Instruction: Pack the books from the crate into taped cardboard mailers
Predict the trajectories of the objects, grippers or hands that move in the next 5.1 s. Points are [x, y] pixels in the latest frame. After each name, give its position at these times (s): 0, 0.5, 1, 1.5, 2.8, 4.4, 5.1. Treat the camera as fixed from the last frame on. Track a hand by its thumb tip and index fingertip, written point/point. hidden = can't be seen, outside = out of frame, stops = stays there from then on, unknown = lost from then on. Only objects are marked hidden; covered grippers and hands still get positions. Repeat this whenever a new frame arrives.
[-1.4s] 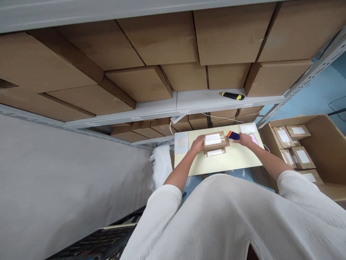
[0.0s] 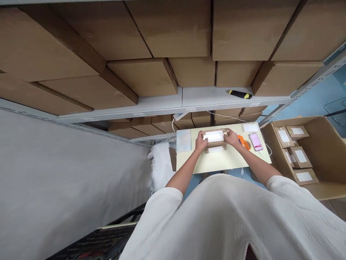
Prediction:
thin book in white wrapping: [184, 140] [184, 140] [184, 140] [184, 140] [184, 140] hidden [197, 122]
left hand: [207, 138]/[202, 129] [204, 144]/[199, 137] [206, 145]/[202, 136] [203, 145]/[202, 139] [204, 150]/[204, 142] unknown
right hand: [225, 135]/[225, 130] [226, 141]/[228, 134] [223, 141]/[224, 136] [224, 145]/[223, 142] [218, 148]/[215, 130] stops

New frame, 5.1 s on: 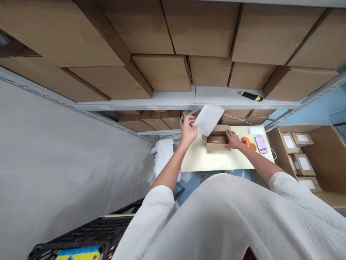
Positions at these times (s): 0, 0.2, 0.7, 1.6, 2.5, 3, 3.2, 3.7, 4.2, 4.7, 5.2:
orange and blue tape dispenser: [248, 144] [248, 144] [248, 144] [248, 144] [248, 144] [248, 144] [246, 143] [246, 144] [236, 133] [220, 130] [228, 132]
thin book in white wrapping: [208, 120] [220, 126] [222, 136] [216, 136] [216, 136] hidden hidden hidden hidden hidden hidden
left hand: [195, 126]/[194, 117] [207, 132]/[210, 125] [214, 138]/[217, 133] [209, 141]/[204, 130] [208, 141]/[207, 130] [208, 144]/[212, 138] stops
right hand: [224, 146]/[224, 130] [225, 146]/[227, 130] [228, 147]/[231, 133] [231, 135]/[233, 127] [226, 128]/[226, 124] [233, 138]/[231, 138] [243, 144]/[243, 143] [244, 148]/[245, 149] [242, 135]/[239, 136] [224, 130]/[223, 131] [230, 140]/[231, 135]

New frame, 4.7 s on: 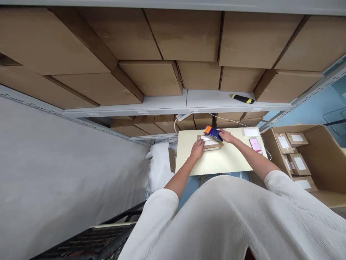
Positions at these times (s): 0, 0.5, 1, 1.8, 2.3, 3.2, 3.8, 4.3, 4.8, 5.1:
orange and blue tape dispenser: [214, 134] [222, 135] [223, 135] [220, 137] [215, 135] [209, 137] stops
left hand: [204, 147]/[207, 142] [203, 147]/[206, 143] [215, 135]/[216, 128] [210, 135]/[206, 129] [204, 135]/[199, 131] [192, 143]/[186, 140] [199, 143]/[194, 141] [198, 144]/[197, 140] [203, 146]/[201, 133] [202, 146]/[201, 135]
right hand: [217, 134]/[217, 134] [224, 144]/[225, 138] [227, 144]/[226, 139] [225, 144]/[225, 139] [222, 143]/[221, 137] [219, 141]/[217, 136] stops

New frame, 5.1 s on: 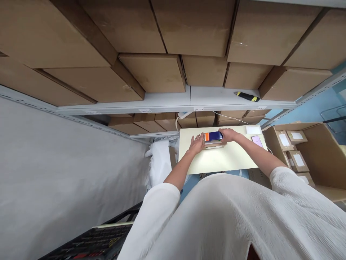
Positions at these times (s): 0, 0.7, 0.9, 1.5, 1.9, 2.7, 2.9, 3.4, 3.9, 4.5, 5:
orange and blue tape dispenser: [213, 136] [245, 135] [242, 136] [231, 137] [230, 139] [222, 97] [219, 97] stops
right hand: [222, 141]/[219, 135] [252, 139]/[249, 135] [251, 140]/[247, 136] [239, 142]/[234, 137] [233, 146]/[232, 139] [229, 105]/[227, 97] [225, 101]/[224, 95] [236, 115]/[233, 111] [258, 138]/[254, 137] [248, 131]/[247, 130] [245, 132]/[247, 131]

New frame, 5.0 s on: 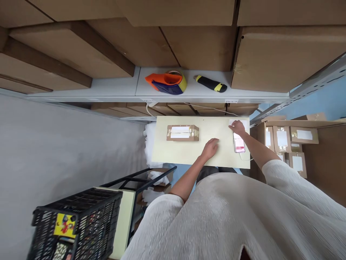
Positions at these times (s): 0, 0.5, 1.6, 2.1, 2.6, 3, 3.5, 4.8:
white adhesive label: [238, 124] [238, 123] [231, 124] [213, 129] [197, 134] [179, 136] [181, 133] [182, 133]
white label backing sheet: hidden hidden [247, 124] [237, 125] stops
left hand: [216, 145]/[220, 140] [220, 141]/[223, 137] [219, 127]/[222, 127] [212, 130]/[212, 132] [189, 132]/[186, 126] [169, 135]/[168, 130] [172, 133]/[169, 128] [173, 137]/[175, 131]
right hand: [230, 126]/[232, 126] [232, 125]/[232, 126] [256, 126]/[254, 127] [242, 130]/[242, 126] [202, 134]/[202, 133] [184, 137]/[185, 134] [189, 135]/[191, 129] [189, 135]/[189, 130]

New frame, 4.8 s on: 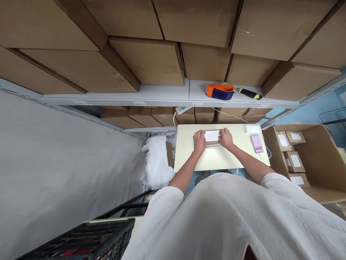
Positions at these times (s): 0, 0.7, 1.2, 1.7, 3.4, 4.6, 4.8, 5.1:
small cardboard mailer box: [212, 137] [212, 137] [219, 134] [263, 138] [290, 183] [279, 183] [277, 182] [280, 182]
white adhesive label: [212, 136] [212, 136] [219, 133] [263, 137] [291, 182] [279, 183] [277, 182] [280, 182]
left hand: [206, 139]/[208, 133] [210, 143]/[203, 132] [215, 142]/[210, 131] [255, 143]/[254, 131] [287, 183]/[284, 178] [282, 171]/[281, 171] stops
right hand: [219, 137]/[218, 133] [216, 143]/[220, 132] [225, 141]/[230, 131] [263, 147]/[275, 138] [294, 181]/[297, 177] [282, 179]/[282, 178] [281, 179]/[280, 175] [284, 183]/[282, 178]

